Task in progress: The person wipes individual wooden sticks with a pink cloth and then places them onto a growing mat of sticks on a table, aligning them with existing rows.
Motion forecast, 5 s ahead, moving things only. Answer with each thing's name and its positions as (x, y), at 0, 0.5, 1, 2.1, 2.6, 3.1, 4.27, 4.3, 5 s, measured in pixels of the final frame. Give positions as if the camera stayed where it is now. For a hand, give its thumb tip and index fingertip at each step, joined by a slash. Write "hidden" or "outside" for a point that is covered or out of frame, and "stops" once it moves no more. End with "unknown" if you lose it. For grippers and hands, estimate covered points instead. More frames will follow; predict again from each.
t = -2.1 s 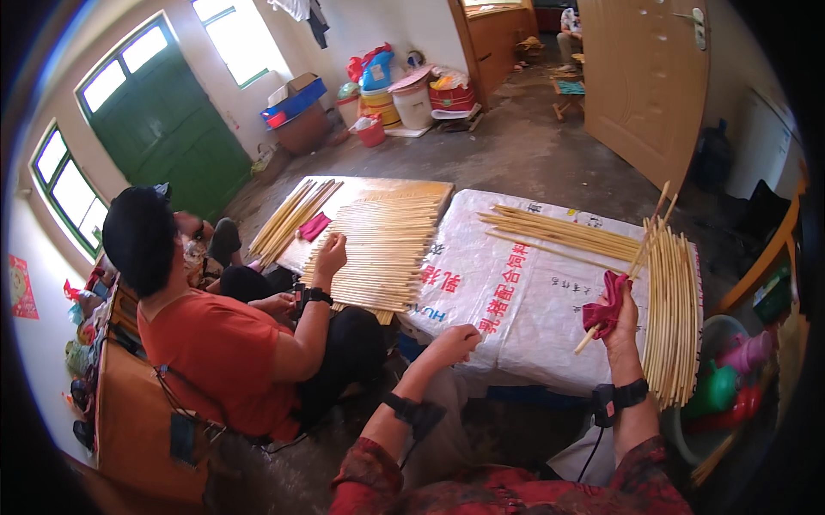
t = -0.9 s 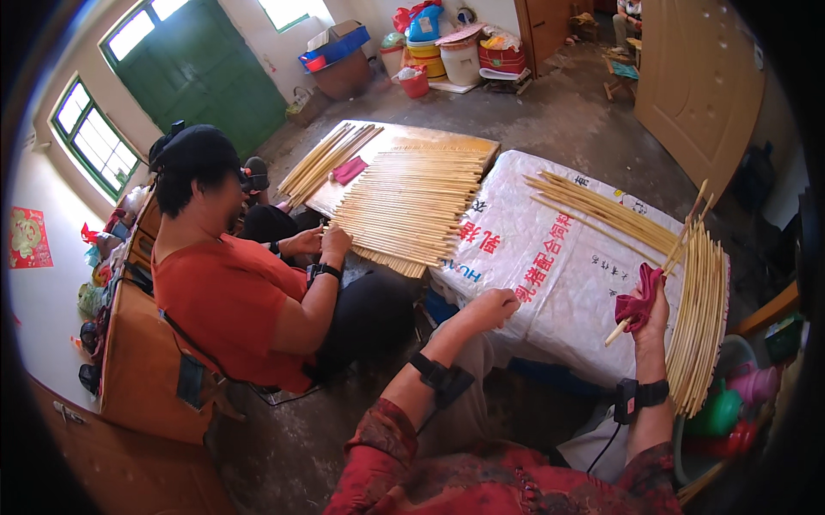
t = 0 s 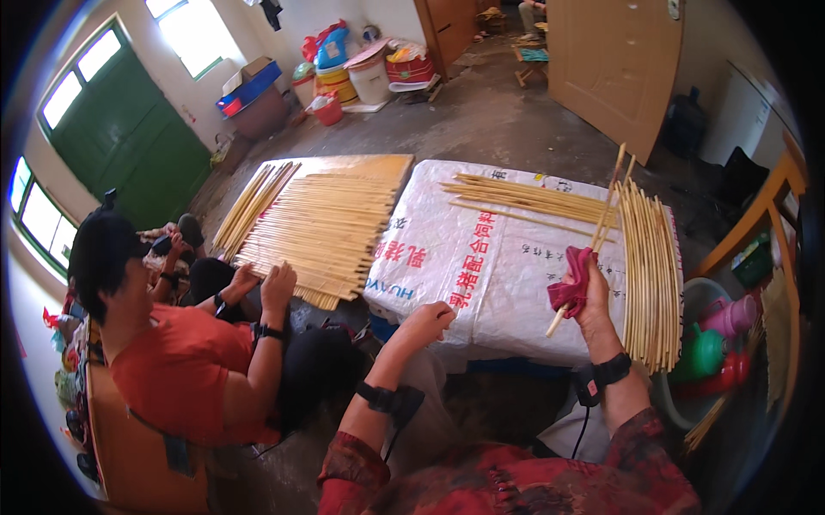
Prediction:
pink cloth: (571, 286) (546, 294) (544, 303) (707, 279) (592, 319) (550, 337) stops
pair of wooden sticks: (596, 242) (574, 248) (564, 258) (562, 353) (546, 234) (574, 255) (588, 241) stops
left hand: (455, 316)/(452, 319) (529, 335)/(532, 335) (533, 334)/(540, 346) (445, 408)/(445, 421) (500, 310)/(502, 321) (522, 321)/(522, 334) (534, 344)/(529, 353) stops
right hand: (590, 251)/(577, 261) (569, 264)/(554, 274) (562, 269)/(547, 283) (727, 259)/(717, 267) (607, 286)/(592, 293) (550, 300)/(541, 300) (549, 304)/(545, 305) stops

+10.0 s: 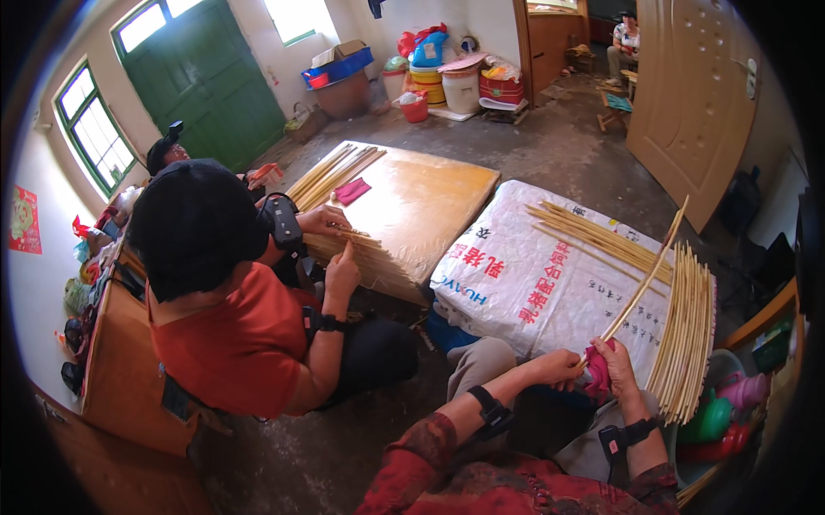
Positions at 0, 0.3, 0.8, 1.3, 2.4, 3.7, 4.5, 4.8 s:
pink cloth: (597, 370) (599, 373) (606, 374) (681, 402) (676, 415) (663, 369) (660, 368) (660, 347)
pair of wooden sticks: (647, 282) (645, 283) (666, 281) (715, 293) (699, 335) hidden hidden hidden
left hand: (582, 371)/(576, 377) (583, 373)/(575, 380) (582, 376)/(576, 384) (592, 334)/(591, 341) (586, 339)/(583, 341) (584, 328)/(580, 331) stops
right hand: (599, 340)/(594, 343) (598, 342)/(594, 345) (612, 343)/(606, 346) (681, 378)/(683, 380) (675, 401)/(682, 397) (657, 351)/(656, 345) (662, 350)/(662, 352) (660, 325)/(661, 326)

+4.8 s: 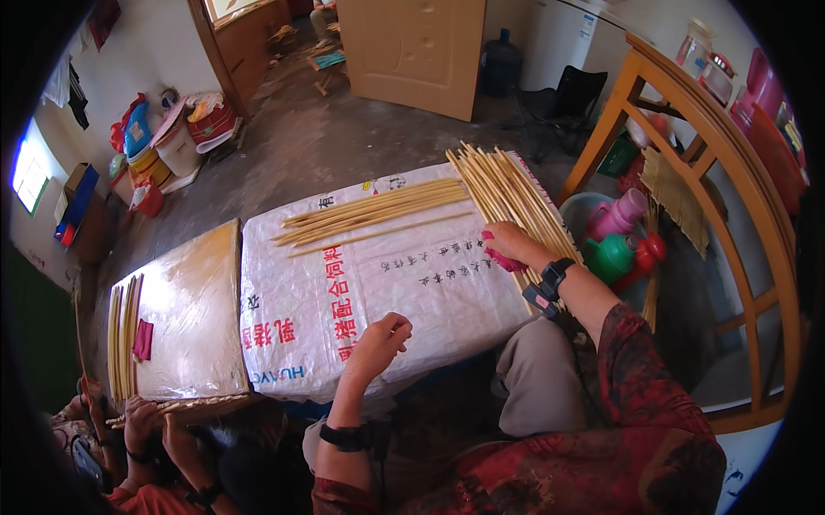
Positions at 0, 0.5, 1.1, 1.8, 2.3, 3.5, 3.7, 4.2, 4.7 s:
pink cloth: (505, 259) (441, 228) (428, 227) (419, 224) (444, 221) (431, 285) (429, 284) (407, 303) (406, 312)
pair of wooden sticks: (380, 233) (380, 233) (380, 233) (380, 233) (382, 252) (389, 235) (389, 220) (320, 235) (332, 234)
left hand: (409, 328)/(407, 329) (408, 331)/(406, 331) (408, 330)/(405, 329) (406, 327)/(403, 326) (393, 314)/(385, 306) (414, 303)/(412, 299) (417, 300)/(413, 294) (376, 292)/(370, 287) (379, 290)/(378, 287)
right hand: (489, 241)/(491, 240) (436, 224)/(428, 213) (422, 215)/(422, 215) (416, 222)/(411, 215) (411, 231)/(409, 230) (454, 241)/(428, 236) (453, 239)/(422, 241) (435, 275)/(413, 276) (428, 296)/(408, 298)

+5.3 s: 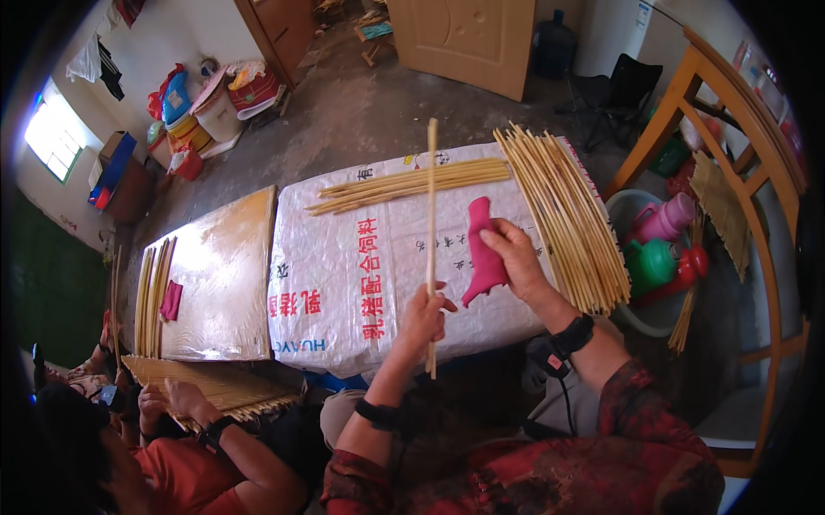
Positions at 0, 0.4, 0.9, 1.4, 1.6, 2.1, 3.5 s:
pink cloth: (485, 252) (440, 264) (478, 250) (487, 226) (463, 249) (485, 231) (516, 212)
pair of wooden sticks: (432, 247) (446, 246) (494, 221) (500, 218) (483, 207) (500, 203) (529, 201)
left hand: (440, 295)/(443, 287) (452, 305)/(460, 314) (483, 313)/(477, 301) (477, 313)/(490, 323) (466, 307)/(475, 317) (475, 318)/(479, 324) (496, 308)/(498, 323)
right hand: (483, 236)/(476, 231) (474, 247)/(463, 245) (484, 236)/(474, 234) (503, 212)/(490, 207) (473, 245)/(463, 238) (489, 227)/(479, 230) (525, 201)/(514, 203)

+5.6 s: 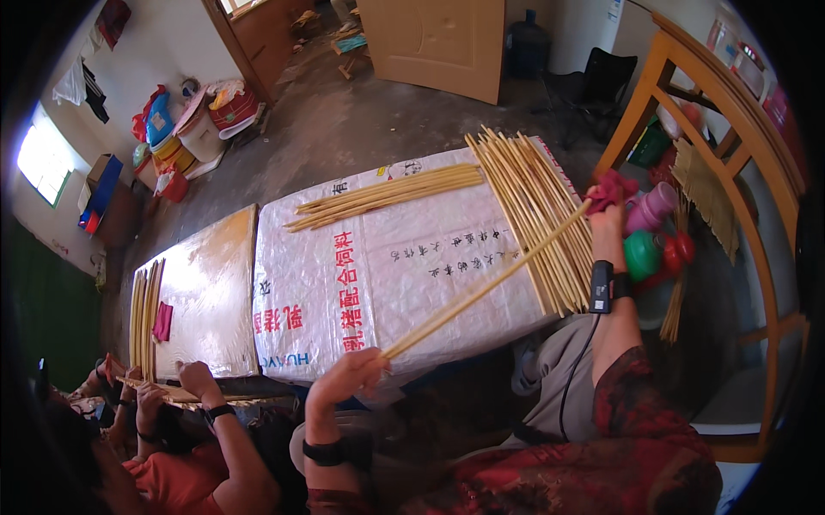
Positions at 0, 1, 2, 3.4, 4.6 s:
pink cloth: (610, 192) (446, 274) (442, 277) (443, 282) (433, 272)
pair of wooden sticks: (496, 282) (478, 205) (449, 183) (427, 187) (422, 242)
left hand: (382, 360)/(386, 370) (432, 311)/(426, 289) (427, 305)/(439, 304) (415, 299)/(428, 304) (444, 311)/(451, 320)
right hand: (620, 184)/(608, 178) (457, 256)/(444, 256) (470, 247)/(435, 257) (448, 268)/(429, 276) (418, 294)/(427, 276)

